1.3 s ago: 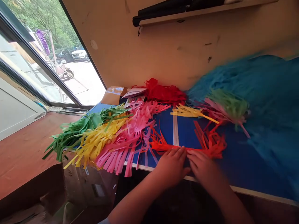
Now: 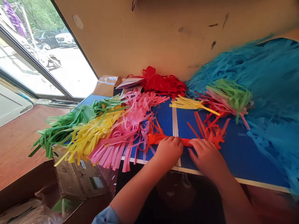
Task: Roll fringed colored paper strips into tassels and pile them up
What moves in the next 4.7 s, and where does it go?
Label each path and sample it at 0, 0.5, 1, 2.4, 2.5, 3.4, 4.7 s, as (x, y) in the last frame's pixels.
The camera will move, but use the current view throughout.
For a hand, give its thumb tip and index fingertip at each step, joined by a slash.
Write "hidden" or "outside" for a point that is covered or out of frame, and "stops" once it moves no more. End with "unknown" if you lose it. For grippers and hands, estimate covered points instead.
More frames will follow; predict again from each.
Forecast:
left hand: (178, 147)/(179, 146) (177, 144)/(175, 143) (182, 147)/(180, 145) (175, 138)/(171, 138) (171, 139)/(171, 138) (196, 164)/(180, 139) (190, 163)/(176, 139)
right hand: (190, 147)/(188, 144) (201, 145)/(199, 147) (200, 148)/(199, 150) (198, 141)/(199, 143) (200, 141)/(202, 136) (199, 141)/(198, 143) (206, 147)/(205, 141)

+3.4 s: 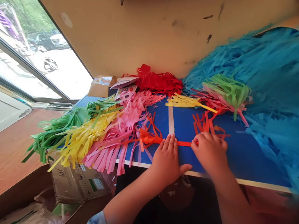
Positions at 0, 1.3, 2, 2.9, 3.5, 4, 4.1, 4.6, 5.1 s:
red fringed paper tassel: (182, 144) (181, 143) (181, 143) (182, 144) (181, 146) (181, 146) (181, 146) (181, 146) (176, 145)
left hand: (192, 165)/(176, 139) (186, 163)/(172, 139) (176, 143)/(175, 145) (174, 145)/(173, 145) (166, 144)/(165, 144) (168, 141)/(165, 142) (170, 143)/(166, 142) stops
right hand: (195, 140)/(194, 142) (202, 147)/(201, 140) (185, 142)/(185, 146) (190, 142)/(190, 144) (202, 146)/(203, 152) (201, 146)/(200, 151) (201, 146)/(201, 151) (200, 147)/(200, 150) (174, 156)/(171, 149)

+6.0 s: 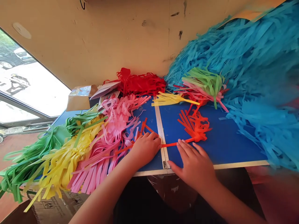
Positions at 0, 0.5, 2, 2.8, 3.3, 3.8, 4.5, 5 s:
red fringed paper tassel: (171, 145) (171, 144) (170, 144) (168, 145) (168, 145) (177, 146) (144, 187) outside
left hand: (161, 145)/(158, 144) (161, 143)/(159, 143) (161, 143)/(160, 139) (162, 143)/(161, 141) (161, 144)/(161, 141) (175, 160)/(179, 153) (198, 187)/(201, 179) (192, 190)/(205, 190)
right hand: (171, 157)/(177, 143) (179, 152)/(183, 143) (180, 154)/(186, 142) (182, 151)/(177, 143) (177, 141)/(176, 144) (185, 156)/(180, 158) (214, 201)/(202, 183) (202, 204)/(198, 202)

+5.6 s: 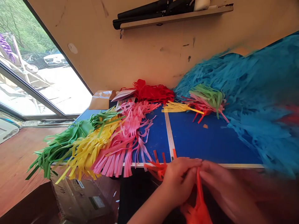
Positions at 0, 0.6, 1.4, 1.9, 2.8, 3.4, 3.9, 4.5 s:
red fringed paper tassel: (199, 193) (196, 183) (176, 178) hidden hidden (173, 160) (173, 158) (172, 160)
left hand: (195, 168)/(204, 166) (196, 168)/(201, 163) (173, 153)/(179, 152) (168, 148)/(172, 152) (166, 146)/(169, 151) (174, 129)/(176, 129) (176, 130)/(173, 133) (175, 133)/(174, 135)
right hand: (199, 170)/(200, 176) (199, 167)/(198, 171) (175, 122)/(175, 125) (150, 114)/(150, 113) (161, 111)/(160, 112) (180, 123)/(178, 125) (177, 127)/(176, 132) (175, 129)/(175, 132)

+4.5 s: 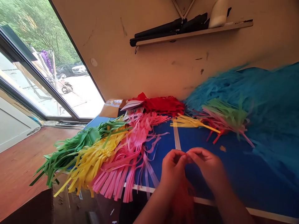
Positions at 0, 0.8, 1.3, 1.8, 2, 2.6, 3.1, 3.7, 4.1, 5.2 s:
red fringed paper tassel: (183, 192) (184, 194) (184, 193) (182, 196) (181, 197) (181, 193) (180, 196) (174, 199) (174, 197) (176, 201)
small red paper strip: (187, 156) (186, 154) (185, 156) (185, 157) (183, 159) (181, 158) (185, 164) (182, 162) (182, 161) (183, 164)
left hand: (187, 155)/(186, 157) (185, 157)/(185, 156) (184, 157)/(182, 158) (185, 161)/(188, 161) (183, 162)/(187, 164) (183, 159)/(184, 160) (184, 165)/(188, 169) (181, 168)/(185, 170) (180, 165)/(183, 169) (181, 168)/(184, 171)
right hand: (188, 151)/(187, 154) (187, 154)/(186, 154) (186, 156)/(185, 156) (186, 155)/(186, 157) (185, 157)/(186, 157) (187, 156)/(188, 157) (188, 162)/(186, 165) (187, 164)/(187, 169) (189, 161)/(190, 166) (186, 165)/(184, 157)

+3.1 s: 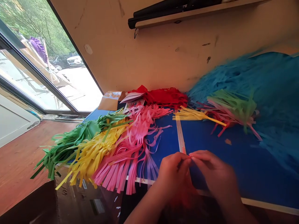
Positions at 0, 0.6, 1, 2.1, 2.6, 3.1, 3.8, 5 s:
red fringed paper tassel: (185, 190) (178, 193) (178, 191) (180, 194) (181, 197) (181, 197) (182, 195) (183, 193)
left hand: (189, 159)/(193, 163) (186, 162)/(190, 164) stops
right hand: (194, 156)/(190, 159) (193, 158)/(192, 163) (195, 155)/(195, 159) (191, 159)/(188, 150) (193, 162)/(190, 165) (193, 162)/(190, 164) (192, 163)/(190, 163) (194, 159)/(191, 163)

